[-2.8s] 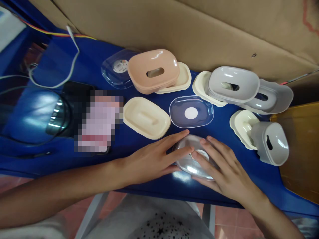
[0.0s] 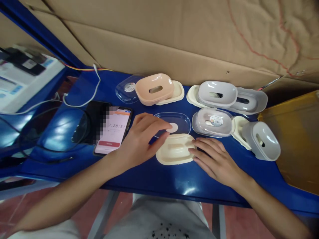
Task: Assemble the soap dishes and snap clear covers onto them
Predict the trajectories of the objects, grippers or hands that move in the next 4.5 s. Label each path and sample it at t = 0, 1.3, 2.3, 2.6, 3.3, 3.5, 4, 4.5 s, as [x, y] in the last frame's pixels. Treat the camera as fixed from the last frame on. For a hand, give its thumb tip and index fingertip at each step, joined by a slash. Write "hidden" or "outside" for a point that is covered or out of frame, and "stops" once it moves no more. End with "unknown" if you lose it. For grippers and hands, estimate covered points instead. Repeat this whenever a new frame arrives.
clear cover with sticker: [172, 125] [180, 146] [180, 141] [180, 141] [180, 144] [182, 142] [190, 139] [188, 136]
left hand: [165, 132]/[170, 130] [175, 142]/[180, 133] [170, 160]/[183, 132] [171, 159]/[182, 132] [166, 159]/[182, 133] [169, 162]/[183, 131] [169, 166]/[183, 128] [169, 161]/[180, 132]
right hand: [196, 157]/[188, 152] [191, 158]/[187, 141] [193, 156]/[191, 136] [192, 156]/[189, 136] [192, 159]/[187, 141] [193, 158]/[191, 138] [197, 154]/[200, 136] [197, 152]/[199, 139]

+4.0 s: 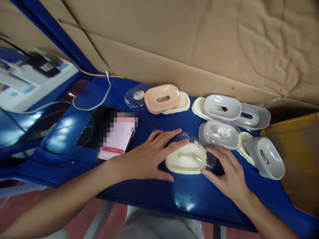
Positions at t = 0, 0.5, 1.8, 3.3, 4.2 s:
cream soap dish base: [186, 158] [186, 159] [167, 161] hidden [174, 183]
clear cover with sticker: [195, 150] [194, 147] [190, 144] [191, 151] [191, 151]
peach soap dish: [162, 99] [162, 99] [162, 99] [176, 161] [175, 163]
left hand: [173, 177]/[189, 140] [173, 172]/[186, 143] [151, 178]/[151, 168] [158, 176]/[158, 151] [160, 180]/[159, 157]
right hand: [201, 167]/[206, 148] [202, 164]/[204, 151] [195, 141]/[189, 128] [188, 181]/[176, 178] [187, 183]/[182, 180]

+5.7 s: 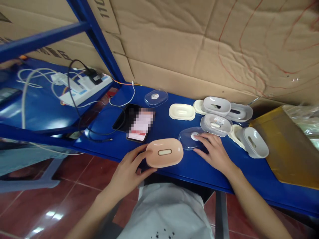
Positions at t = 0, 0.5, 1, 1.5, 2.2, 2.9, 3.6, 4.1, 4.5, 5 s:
clear cover with sticker: [192, 138] [196, 140] [185, 147] [185, 147] [184, 147] [202, 137] stops
peach soap dish: [164, 153] [175, 151] [184, 149] [184, 149] [184, 149] [201, 139] stops
cream soap dish base: [182, 112] [182, 112] [182, 112] [182, 112] [182, 112] [186, 111] [181, 116] [183, 116] [172, 130] [182, 162]
grey slotted soap dish: [254, 142] [254, 142] [254, 142] [254, 142] [254, 142] [245, 133] [263, 144] [251, 138] [245, 137] [206, 168]
left hand: [153, 164]/[151, 152] [162, 161]/[163, 145] [175, 159]/[174, 139] [175, 159]/[175, 140] [173, 159]/[176, 141] [184, 123]/[190, 111] [172, 103]/[172, 96] [179, 124]/[181, 110] [168, 142]/[171, 123] [174, 173]/[185, 151]
right hand: [195, 149]/[193, 136] [198, 152]/[200, 132] [188, 160]/[188, 140] [187, 161]/[186, 141] [192, 160]/[193, 136] [235, 131]/[236, 118] [220, 136]/[218, 125] [238, 141]/[249, 127] [238, 142]/[243, 130] [208, 180]/[210, 158]

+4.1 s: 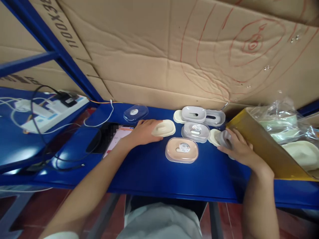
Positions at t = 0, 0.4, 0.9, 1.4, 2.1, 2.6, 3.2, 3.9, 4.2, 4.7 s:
cream soap dish base: [163, 128] [151, 144] [164, 177] hidden hidden hidden hidden hidden hidden hidden
clear cover with sticker: [136, 113] [136, 113] [136, 113] [136, 113] [136, 113] [139, 112] [166, 172] stops
grey slotted soap dish: [227, 141] [222, 140] [186, 179] [167, 177] [167, 171] [168, 171] [166, 175] stops
left hand: [161, 137]/[162, 122] [147, 157]/[150, 137] [157, 191]/[166, 164] [159, 196]/[163, 161] [147, 153]/[152, 136] [141, 120]/[138, 106] [156, 189]/[167, 165] [166, 192]/[171, 166] stops
right hand: [218, 145]/[226, 130] [218, 146]/[221, 133] [190, 193]/[189, 168] [172, 196]/[163, 175] [168, 189]/[163, 172] [174, 187]/[173, 168] [172, 193]/[185, 160] [173, 190]/[177, 166] [172, 190]/[178, 167] [172, 191]/[180, 167]

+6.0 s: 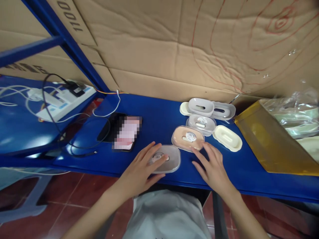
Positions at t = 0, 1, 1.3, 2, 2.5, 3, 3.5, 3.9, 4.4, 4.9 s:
grey soap dish with clear cover: [201, 124] [189, 124] [186, 122] [184, 119] stops
clear cover with sticker: [188, 137] [166, 100] stops
peach soap dish: [188, 139] [166, 103] stops
clear cover with sticker: [163, 158] [160, 120] [157, 115] stops
grey slotted soap dish: [164, 160] [160, 122] [157, 117] stops
cream soap dish base: [227, 138] [227, 138] [227, 138] [227, 138] [227, 138] [215, 145] [202, 152] hidden hidden hidden
grey slotted soap dish: [201, 107] [201, 107] [201, 107] [216, 113] [238, 140] [237, 141] [218, 144] [186, 154] stops
grey slotted soap dish: [222, 111] [222, 111] [222, 111] [222, 111] [222, 111] [222, 111] [222, 111] [222, 111] [222, 111] [220, 117]
left hand: [161, 171]/[168, 157] [160, 127]/[162, 116] [168, 128]/[174, 117] [183, 137]/[190, 126] [215, 153]/[221, 142] [221, 142]/[230, 127] [189, 160]/[190, 152] [173, 165]/[174, 143] [175, 168]/[179, 149] [174, 167]/[180, 150]
right hand: [195, 162]/[190, 149] [196, 134]/[192, 122] [202, 123]/[197, 113] [221, 124]/[219, 119] [245, 153]/[243, 148] [234, 152]/[237, 148] [225, 159]/[225, 153] [194, 169]/[191, 163] [206, 154]/[200, 145] [217, 127]/[215, 124]

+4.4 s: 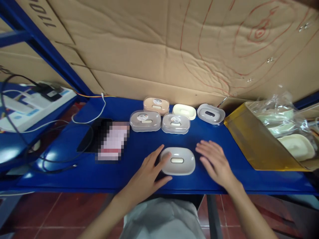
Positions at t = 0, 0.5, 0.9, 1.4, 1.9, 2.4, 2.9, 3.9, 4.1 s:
grey slotted soap dish: [177, 161] [179, 162] [179, 162] [178, 162] [179, 162] [179, 163] [176, 161] [171, 156] [170, 157]
grey slotted soap dish: [211, 114] [211, 120] [208, 125] [205, 143] stops
clear cover with sticker: hidden hidden hidden [210, 117] [210, 122] [182, 149] [175, 156] [170, 152] [170, 152]
left hand: [168, 175]/[172, 155] [167, 174]/[173, 156] [167, 174]/[173, 156] [167, 174]/[173, 157] [167, 174]/[172, 156] [168, 174]/[166, 148] [167, 172]/[170, 151] [166, 166]/[163, 147] [166, 167]/[164, 146]
right hand: [199, 158]/[193, 148] [208, 129]/[206, 126] [207, 128]/[206, 127] [213, 125]/[212, 119] [213, 130]/[210, 121] [192, 150]/[187, 146] [176, 172]/[170, 160] [176, 168]/[167, 156] [177, 168]/[166, 158]

